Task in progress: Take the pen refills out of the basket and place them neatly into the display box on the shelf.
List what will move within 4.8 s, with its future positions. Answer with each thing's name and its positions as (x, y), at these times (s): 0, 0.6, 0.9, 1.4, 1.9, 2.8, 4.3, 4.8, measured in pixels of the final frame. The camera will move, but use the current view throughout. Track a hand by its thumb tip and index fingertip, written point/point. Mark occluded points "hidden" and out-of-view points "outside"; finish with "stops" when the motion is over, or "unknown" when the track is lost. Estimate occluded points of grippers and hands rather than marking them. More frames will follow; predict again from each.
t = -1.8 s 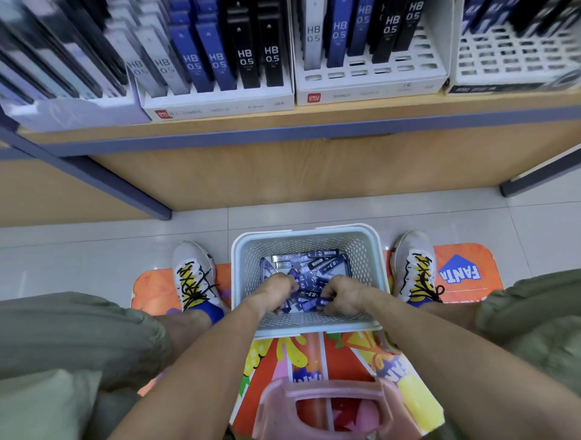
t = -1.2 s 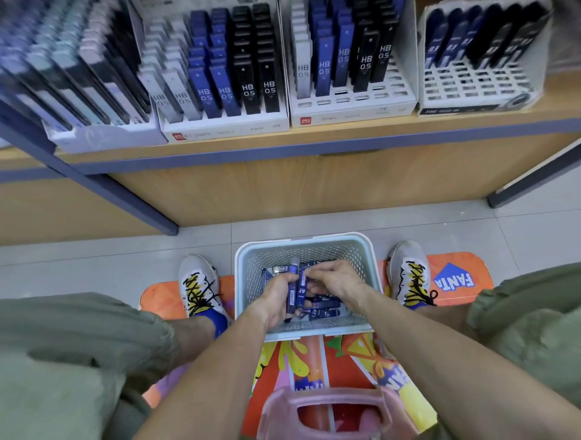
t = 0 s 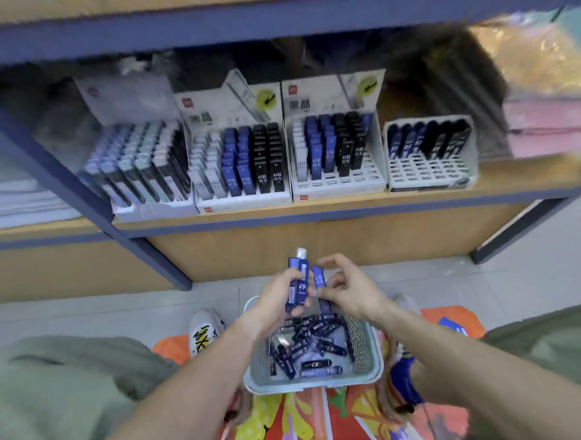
blue HB 0.5 refill case: (320, 289) (327, 158) (323, 147) (321, 140) (327, 148) (330, 154) stops
blue HB 0.5 refill case: (293, 279) (285, 129) (279, 144) (287, 147) (290, 149) (302, 142) (328, 148) (318, 158)
grey HB 0.5 refill case: (301, 256) (291, 99) (279, 116) hidden hidden (305, 124) (283, 140) (283, 141)
navy E3 refill case: (302, 281) (297, 144) (290, 157) (298, 161) (300, 162) (311, 166) (293, 162) (291, 164)
left hand: (303, 276)/(312, 279) (298, 133)/(306, 140) (292, 145)/(302, 150) (299, 147)/(305, 147) (302, 148)/(307, 148) (316, 152)/(321, 151) (292, 155)/(301, 153) (290, 157)/(301, 154)
right hand: (313, 292)/(316, 266) (329, 149)/(330, 120) (324, 140)/(328, 113) (326, 132)/(324, 118) (332, 142)/(329, 129) (309, 126)/(321, 126) (334, 142)/(327, 131) (323, 152)/(317, 144)

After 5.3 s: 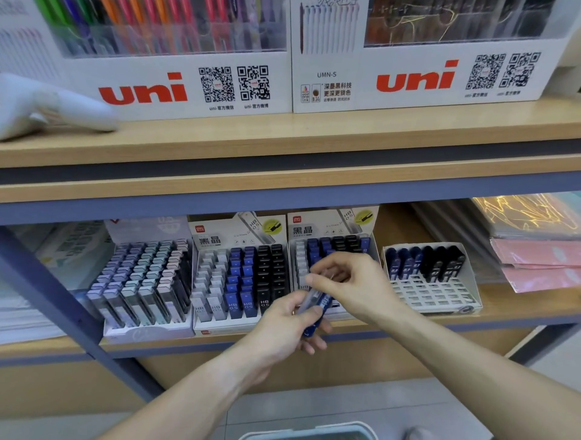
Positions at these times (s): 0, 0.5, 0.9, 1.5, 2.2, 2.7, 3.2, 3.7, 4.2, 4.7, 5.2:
grey HB 0.5 refill case: (313, 296) (313, 281) (310, 280) (310, 282) (308, 294) stops
navy E3 refill case: (317, 316) (302, 319) (291, 295) (281, 275) (276, 282) (290, 277) (307, 278) (344, 281) (425, 252) (417, 261) (417, 263)
left hand: (319, 306)/(328, 301) (307, 295)/(314, 293) (297, 277)/(306, 278) (285, 271)/(287, 273) (274, 281)/(281, 276) (288, 289)/(290, 277) (312, 274)/(301, 262) (342, 291)/(340, 269) (374, 289)/(381, 266) (389, 320)/(415, 290) (395, 321)/(419, 290)
right hand: (307, 276)/(311, 274) (330, 269)/(328, 255) (319, 294)/(311, 267) (311, 277)/(313, 259) (309, 288)/(306, 276) (307, 266)/(304, 262) (316, 300)/(316, 299) (354, 266)/(354, 253) (438, 242)/(441, 228) (432, 263)/(425, 255) (434, 264)/(428, 255)

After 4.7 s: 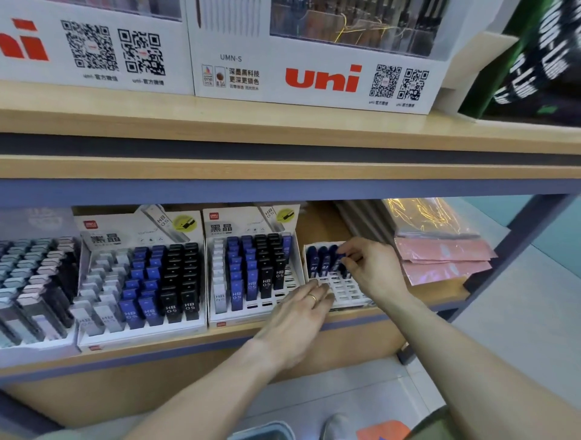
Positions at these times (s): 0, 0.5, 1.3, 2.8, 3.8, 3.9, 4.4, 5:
left hand: (306, 317)/(330, 286) (310, 318)/(334, 286) (261, 375)/(279, 338) outside outside outside outside (221, 320)/(223, 331)
right hand: (346, 260)/(339, 253) (348, 261)/(343, 253) (289, 359)/(288, 337) outside outside outside outside (217, 409)/(238, 371)

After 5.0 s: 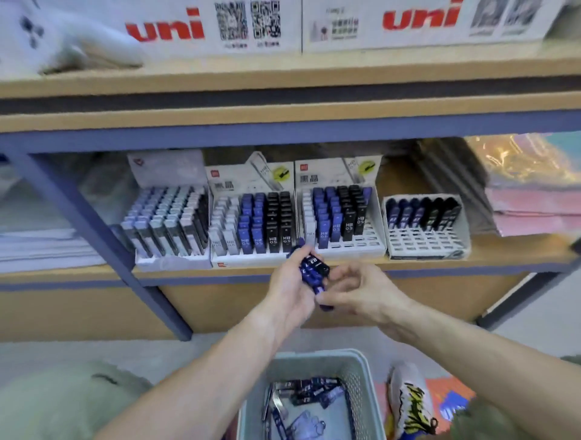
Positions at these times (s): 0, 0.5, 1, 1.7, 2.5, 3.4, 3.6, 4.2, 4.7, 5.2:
navy E3 refill case: (321, 296) (360, 202) (357, 212) (410, 206) (397, 215) hidden hidden hidden hidden hidden
black E3 refill case: (315, 265) (310, 199) (340, 226) (385, 239) (386, 244) (399, 231) (406, 221) (423, 230) (453, 209) (447, 210)
navy E3 refill case: hidden (304, 210) (332, 228) (377, 238) (377, 247) (387, 240) (382, 231) (387, 229) (399, 235) (401, 236)
navy E3 refill case: hidden hidden (325, 222) (369, 231) (370, 234) (375, 237) (371, 231) (374, 230) (389, 237) (392, 237)
left hand: (314, 246)/(316, 254) (313, 179)/(316, 188) (350, 204)/(354, 211) (398, 221)/(396, 231) (388, 236)/(395, 237) (399, 232)/(402, 232) (396, 225)/(396, 224) (397, 221)/(399, 227) (407, 232)/(412, 233) (406, 235)/(412, 234)
right hand: (316, 304)/(329, 284) (356, 213)/(357, 179) (356, 213)/(353, 185) (417, 197)/(417, 187) (404, 214)/(401, 208) (396, 218)/(401, 209) (417, 213)/(411, 203) (424, 236)/(409, 206) (455, 208)/(455, 190) (455, 209)/(450, 199)

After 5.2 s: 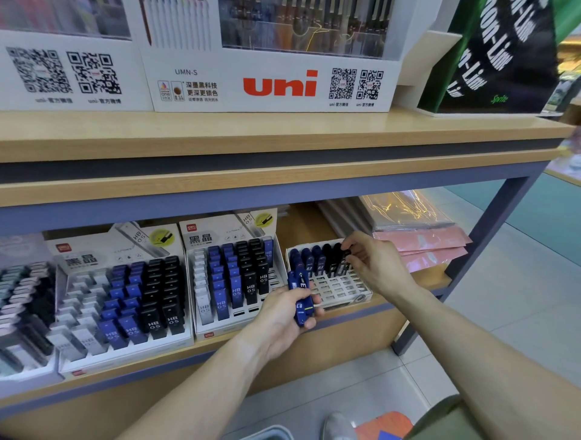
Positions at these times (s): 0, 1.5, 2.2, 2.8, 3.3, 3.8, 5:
navy E3 refill case: (305, 295) (310, 285) (315, 273) (316, 287) (317, 265) (308, 268) (330, 262)
navy E3 refill case: hidden hidden (291, 283) (278, 271) (288, 294) (287, 296) (284, 296)
navy E3 refill case: (296, 298) (299, 292) (280, 282) (268, 275) (278, 290) stops
left hand: (309, 294)/(315, 291) (316, 290)/(317, 291) (303, 276)/(304, 276) (301, 279)/(290, 276) (286, 290)/(298, 289) (289, 288)/(298, 286) (292, 290)/(302, 294)
right hand: (351, 258)/(345, 249) (339, 251)/(342, 249) (326, 265)/(328, 261) (317, 287)/(301, 259) (321, 258)/(317, 248) (315, 263)/(309, 254) (340, 259)/(335, 250)

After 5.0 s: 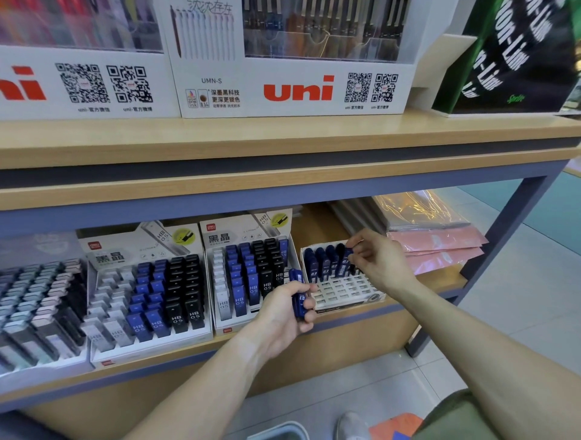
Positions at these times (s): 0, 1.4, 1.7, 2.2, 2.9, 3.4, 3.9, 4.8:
navy E3 refill case: (300, 294) (304, 292) (311, 291) (314, 280) (329, 270) (315, 274) stops
navy E3 refill case: (294, 289) (294, 292) (299, 292) (285, 282) (285, 288) (289, 292) (297, 291) (337, 265)
left hand: (308, 288)/(317, 292) (306, 294)/(317, 290) (312, 292)/(320, 289) (297, 277)/(309, 276) (292, 285)/(310, 289) (295, 291)/(307, 292) (301, 292)/(313, 290) (305, 294)/(314, 282)
right hand: (354, 258)/(349, 250) (344, 261)/(340, 253) (308, 271)/(310, 266) (327, 278)/(323, 268) (334, 261)/(323, 249) (320, 269)/(315, 262) (322, 266)/(317, 256) (345, 264)/(342, 258)

